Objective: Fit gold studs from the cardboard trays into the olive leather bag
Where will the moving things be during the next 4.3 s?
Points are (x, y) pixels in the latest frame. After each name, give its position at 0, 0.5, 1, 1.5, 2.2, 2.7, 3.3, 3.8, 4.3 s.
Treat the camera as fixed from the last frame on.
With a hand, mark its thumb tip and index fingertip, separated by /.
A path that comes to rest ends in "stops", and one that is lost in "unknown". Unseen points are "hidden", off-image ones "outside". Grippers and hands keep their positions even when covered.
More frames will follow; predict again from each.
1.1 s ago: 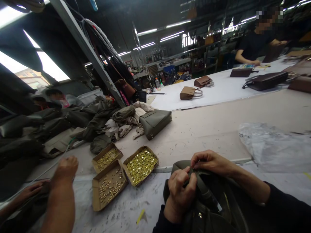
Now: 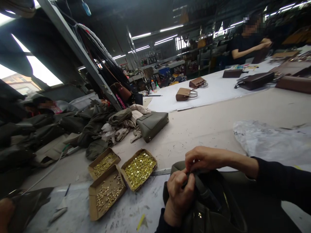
olive leather bag: (221, 204) (222, 205) (221, 204) (219, 202) (220, 203) (221, 204) (221, 203) (224, 213) (225, 211)
right hand: (189, 172)/(188, 175) (187, 174)/(191, 173) (189, 175)/(189, 173) (189, 173)/(188, 173) (190, 174)/(189, 175) (187, 175)/(193, 174) (189, 173)/(190, 176) (189, 174)/(195, 175) (186, 174)/(195, 175)

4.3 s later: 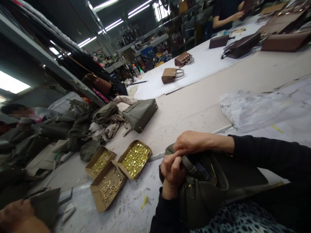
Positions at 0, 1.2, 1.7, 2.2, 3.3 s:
olive leather bag: (211, 180) (186, 166) (192, 172) (198, 171) (192, 171)
left hand: (180, 159)/(180, 158) (154, 156)/(153, 147) (161, 170)/(161, 161) (165, 180)/(161, 165) (157, 174)/(153, 165)
right hand: (175, 157)/(185, 155) (213, 177)/(202, 154) (236, 181)/(225, 184) (251, 175)/(241, 176) (247, 179)/(241, 175)

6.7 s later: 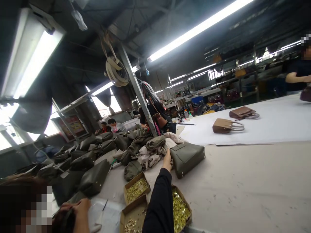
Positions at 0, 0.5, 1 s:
olive leather bag: (188, 159) (205, 180) outside

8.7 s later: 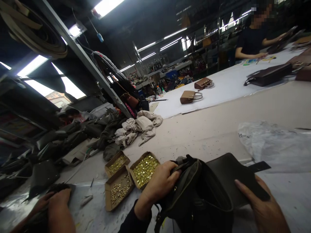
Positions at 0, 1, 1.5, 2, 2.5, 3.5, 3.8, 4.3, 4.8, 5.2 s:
olive leather bag: (209, 197) (205, 197) (202, 197) (201, 192) (197, 200) (199, 205) (198, 200) (198, 202) (198, 207) (198, 209)
olive fabric lining pouch: (184, 191) (189, 195) (198, 197) (199, 197) (186, 197) (189, 189) (195, 201) (198, 198) (200, 199) (194, 199)
left hand: (178, 172)/(181, 175) (177, 192)/(182, 171) (184, 197)/(191, 181) (185, 199)/(194, 184) (167, 178)/(166, 164) (182, 206)/(182, 207) (187, 232)/(185, 229) (194, 225)/(200, 213) (203, 231)/outside (164, 181)/(167, 177)
right hand: (239, 182)/(245, 172) (191, 160)/(191, 159) (178, 164)/(167, 163) (172, 148)/(173, 154) (179, 160)/(177, 161) (183, 159)/(178, 160) (178, 154)/(177, 158) (178, 156)/(177, 157) (181, 173)/(184, 172) (189, 178)/(180, 179)

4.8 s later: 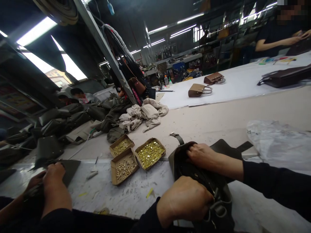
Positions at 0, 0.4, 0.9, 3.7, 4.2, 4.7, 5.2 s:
olive leather bag: (204, 188) (206, 188) (201, 181) hidden hidden (152, 163) (193, 177)
olive fabric lining pouch: (207, 181) (200, 181) (193, 173) hidden hidden hidden (187, 169)
small gold stud: hidden hidden hidden hidden hidden (111, 148) (175, 139)
left hand: (210, 206)/(206, 208) (176, 161)/(179, 158) (180, 159)/(181, 152) unknown
right hand: (187, 158)/(190, 158) (197, 163)/(188, 163) (202, 161)/(192, 160) (127, 149)/(128, 146) (125, 148)/(127, 146) (112, 148)/(113, 148) (174, 138)/(174, 138)

